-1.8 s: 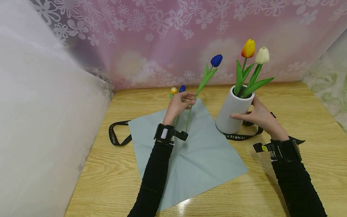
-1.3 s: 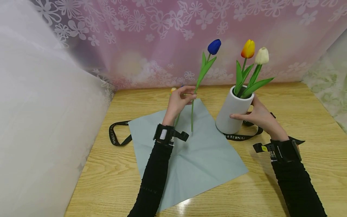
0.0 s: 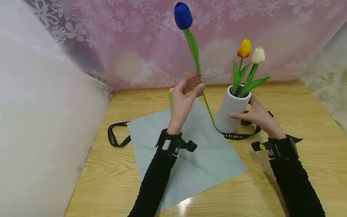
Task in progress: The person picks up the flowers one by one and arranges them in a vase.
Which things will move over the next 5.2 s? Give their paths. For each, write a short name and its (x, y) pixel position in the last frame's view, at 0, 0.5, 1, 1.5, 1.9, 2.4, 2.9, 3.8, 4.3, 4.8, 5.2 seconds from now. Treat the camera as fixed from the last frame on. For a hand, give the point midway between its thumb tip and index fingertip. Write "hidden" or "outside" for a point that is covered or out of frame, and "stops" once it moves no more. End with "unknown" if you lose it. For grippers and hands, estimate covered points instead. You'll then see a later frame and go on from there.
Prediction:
large blue tulip: (198, 66) (191, 39) (243, 50) (264, 77) (263, 80) (258, 86) stops
left hand: (204, 81) (209, 57) (244, 61) (254, 86) (249, 92) (243, 90) (202, 80) (180, 95) (180, 107) (181, 116) (180, 118)

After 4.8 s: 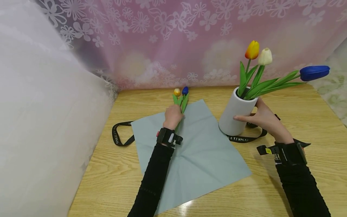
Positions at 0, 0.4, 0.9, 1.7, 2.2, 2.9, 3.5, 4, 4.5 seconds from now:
small blue tulip: (182, 110) (182, 110) (182, 111) (187, 109) (192, 103) (197, 97) (197, 93) (198, 89) (198, 83)
left hand: (185, 116) (184, 119) (183, 118) (188, 114) (192, 109) (196, 106) (197, 101) (198, 97) (199, 92)

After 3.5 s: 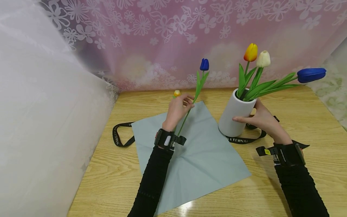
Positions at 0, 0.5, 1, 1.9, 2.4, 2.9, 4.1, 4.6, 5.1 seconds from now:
small blue tulip: (197, 94) (198, 90) (198, 84) (200, 81) (201, 76) (197, 76) (240, 71) (241, 87) (240, 88)
left hand: (197, 102) (198, 98) (198, 93) (202, 90) (206, 87) (206, 85) (241, 76) (240, 89) (214, 80)

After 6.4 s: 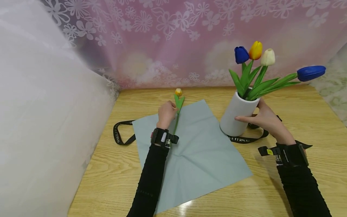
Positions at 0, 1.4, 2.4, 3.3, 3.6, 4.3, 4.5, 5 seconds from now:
cream and yellow tulip: (178, 110) (179, 110) (183, 106) (189, 99) (191, 93) (190, 84) (190, 82) (190, 79)
left hand: (180, 108) (181, 115) (184, 112) (189, 106) (191, 102) (192, 93) (193, 91) (195, 89)

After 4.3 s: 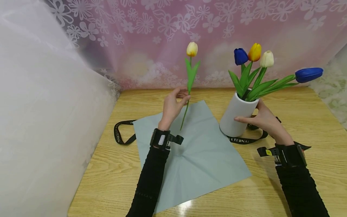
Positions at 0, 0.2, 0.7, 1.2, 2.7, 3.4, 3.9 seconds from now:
cream and yellow tulip: (190, 85) (190, 83) (190, 79) (192, 76) (239, 52) (251, 82) (254, 90)
left hand: (192, 93) (193, 92) (195, 89) (200, 87) (246, 62) (251, 91) (249, 98)

